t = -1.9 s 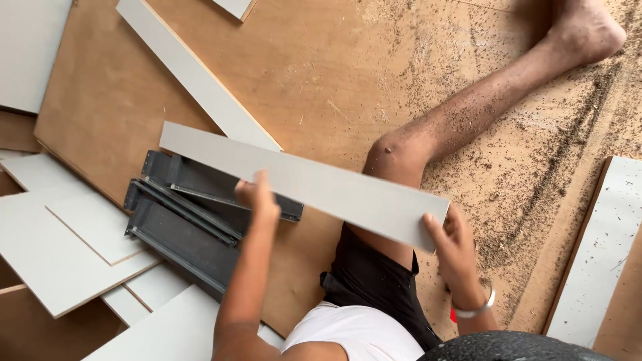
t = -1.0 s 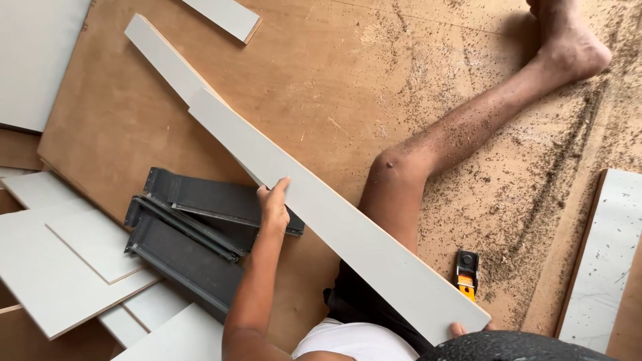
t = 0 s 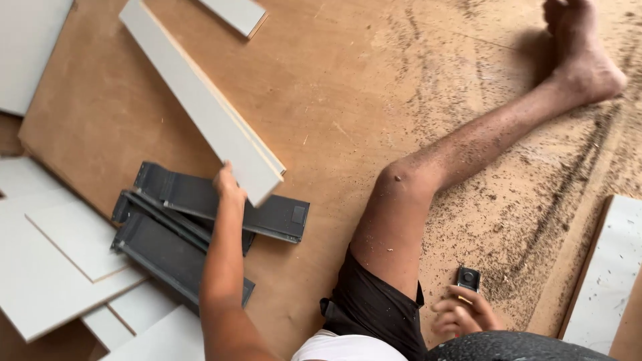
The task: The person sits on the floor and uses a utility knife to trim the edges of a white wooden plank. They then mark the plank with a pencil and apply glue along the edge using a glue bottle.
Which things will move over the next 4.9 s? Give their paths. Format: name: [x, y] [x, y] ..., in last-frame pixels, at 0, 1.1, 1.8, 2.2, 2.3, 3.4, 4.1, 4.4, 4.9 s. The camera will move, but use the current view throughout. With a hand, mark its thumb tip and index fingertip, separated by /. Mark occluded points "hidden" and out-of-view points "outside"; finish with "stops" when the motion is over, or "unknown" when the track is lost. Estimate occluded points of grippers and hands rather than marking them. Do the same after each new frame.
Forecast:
white laminated plank: [199, 100] [172, 77] [337, 118] stops
white laminated plank with grey back: [233, 11] [233, 11] [233, 11] outside outside [289, 53] [334, 67] [371, 72] [485, 134]
small black, yellow and red hand plane: [467, 284] [467, 284] [467, 284] [467, 284] [467, 284] [467, 284] [467, 284] [467, 284] [467, 297]
left hand: [229, 160]/[234, 160] [262, 154]/[223, 151] [267, 57]/[248, 14] [266, 57]/[256, 7] [274, 30]/[245, 9] [353, 164]/[353, 138] [324, 148]/[367, 141] [349, 136]/[407, 126] [450, 200]/[531, 192]
right hand: [458, 309]/[450, 289] [328, 205]/[309, 169] [313, 189]/[303, 163] [315, 182]/[306, 161] [316, 184]/[307, 162] [335, 269]/[325, 243] [468, 304]/[481, 294] [480, 304]/[493, 296] [462, 292]/[485, 289]

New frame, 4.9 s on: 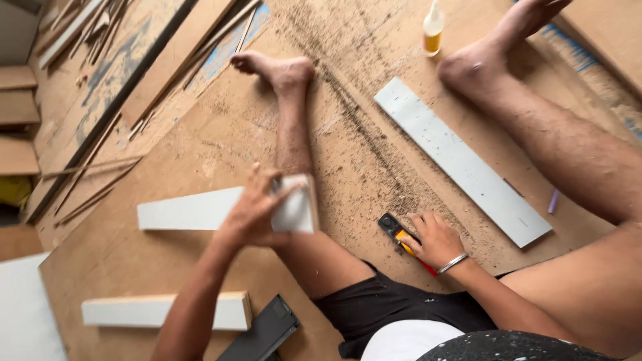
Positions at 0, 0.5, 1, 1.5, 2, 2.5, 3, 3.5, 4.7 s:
white laminated plank with grey back: [213, 211] [249, 269] [247, 269] [248, 253] [243, 272] [242, 282] [241, 290] [258, 291] [230, 343]
small black, yellow and red hand plane: [405, 241] [400, 245] [407, 248] [385, 224] [389, 231] [392, 239] [396, 248] stops
left hand: [285, 235]/[297, 176] [353, 314]/[381, 270] [374, 273]/[387, 254] [368, 265]/[387, 241] [364, 261]/[365, 227] [375, 279]/[383, 244] [385, 248]/[373, 208] [381, 230]/[349, 195] [336, 317]/[328, 266]
right hand: [402, 240]/[411, 215] [399, 232]/[405, 207] [408, 246]/[403, 217] [407, 249]/[406, 236] [408, 251]/[406, 237] [401, 255]/[404, 237] [395, 253]/[395, 238] [395, 256]/[393, 238] [406, 253]/[401, 244]

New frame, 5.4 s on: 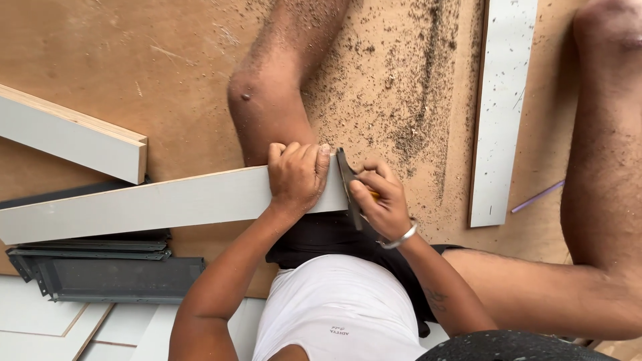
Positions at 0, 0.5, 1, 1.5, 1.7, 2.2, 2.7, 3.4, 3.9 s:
white laminated plank with grey back: [176, 203] [181, 191] [188, 183] [190, 184] [183, 177] [185, 175] [182, 176] [189, 180] [186, 182]
small black, yellow and red hand plane: [353, 190] [346, 162] [344, 152] [345, 153] [352, 207] [353, 214] [354, 217] [343, 170] [339, 138]
right hand: [355, 185]/[353, 182] [342, 161]/[349, 169] [339, 157]/[347, 157] [339, 152]/[344, 152] [349, 204]/[357, 208] [349, 207]/[355, 209] [350, 210]/[352, 205] [340, 172]/[347, 174] [334, 141]/[340, 145]

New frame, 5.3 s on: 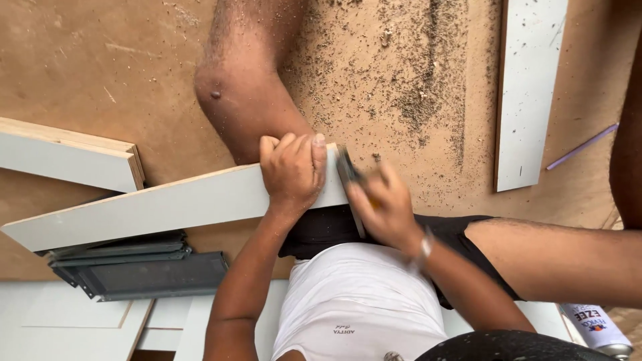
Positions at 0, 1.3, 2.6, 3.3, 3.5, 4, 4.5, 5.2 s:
white laminated plank with grey back: [176, 204] [182, 204] [184, 215] [190, 215] [190, 215] [199, 214] [191, 208] [183, 212]
small black, yellow and red hand plane: [355, 191] [356, 196] [413, 142] [424, 133] [419, 136] [433, 147] stops
left hand: [322, 137]/[316, 153] [321, 137]/[316, 153] [367, 170]/[352, 149] [110, 214]/[81, 220] [105, 240]/[97, 255] [122, 231]/[130, 238] [125, 222]/[107, 234] [106, 228]/[81, 240]
right hand: [349, 186]/[355, 186] [355, 199]/[361, 199] [411, 130]/[409, 149] [405, 139]/[417, 128] [409, 146]/[418, 141] [342, 224]/[346, 191] [335, 216]/[320, 203] [310, 217]/[299, 207]

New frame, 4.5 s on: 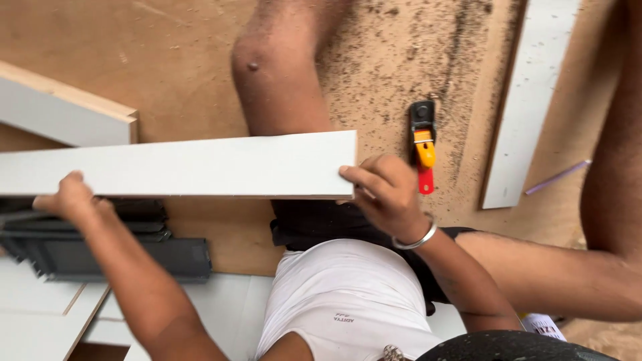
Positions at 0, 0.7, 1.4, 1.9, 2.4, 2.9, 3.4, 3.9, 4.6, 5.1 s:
white laminated plank with grey back: [171, 168] [163, 169] [175, 175] [157, 172] [175, 135] [438, 17] [460, 44] [485, 39] [464, 53] [471, 43]
light purple pencil: [557, 178] [557, 178] [557, 178] [557, 178] [557, 178] [557, 178] [557, 178] [557, 178] [587, 173] [543, 161]
left hand: [77, 175]/[48, 185] [53, 175]/[15, 185] [78, 199]/[86, 168] [85, 180]/[90, 155] outside/[3, 73] outside outside [475, 105]/[439, 71] [453, 111]/[429, 84] [450, 103]/[437, 83]
right hand: [350, 188]/[345, 168] [332, 180]/[332, 163] [341, 168]/[325, 161] [339, 168]/[326, 157] [400, 210]/[398, 187] [408, 232]/[434, 200] [404, 214]/[433, 184] [425, 175]/[451, 149] [556, 186]/[571, 173] [516, 165]/[530, 150]

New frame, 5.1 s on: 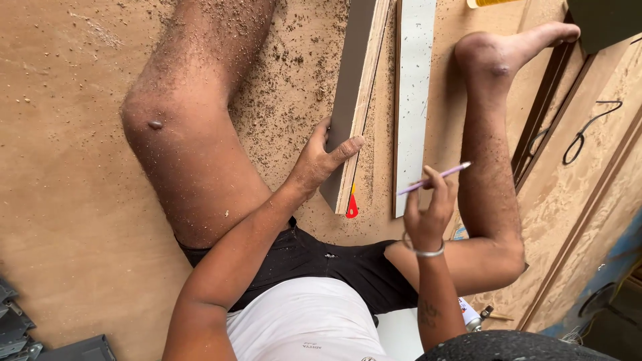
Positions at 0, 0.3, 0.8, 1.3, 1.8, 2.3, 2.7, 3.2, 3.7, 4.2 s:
white laminated plank with grey back: [360, 85] [361, 81] [361, 82] [362, 84] [361, 85] [364, 84] [366, 83] [361, 91] [357, 99] [357, 104]
light purple pencil: [434, 178] [396, 207] [375, 175] [375, 178] [380, 188] [385, 157] [390, 157] [386, 174] [377, 208] [370, 233]
right hand: [415, 183]/[422, 169] [384, 194]/[390, 184] [367, 167]/[373, 153] [364, 171]/[372, 157] [366, 180]/[378, 164] [373, 148]/[383, 133] [377, 148]/[386, 135] [374, 168]/[381, 154] [367, 202]/[373, 188] [362, 226]/[367, 211]

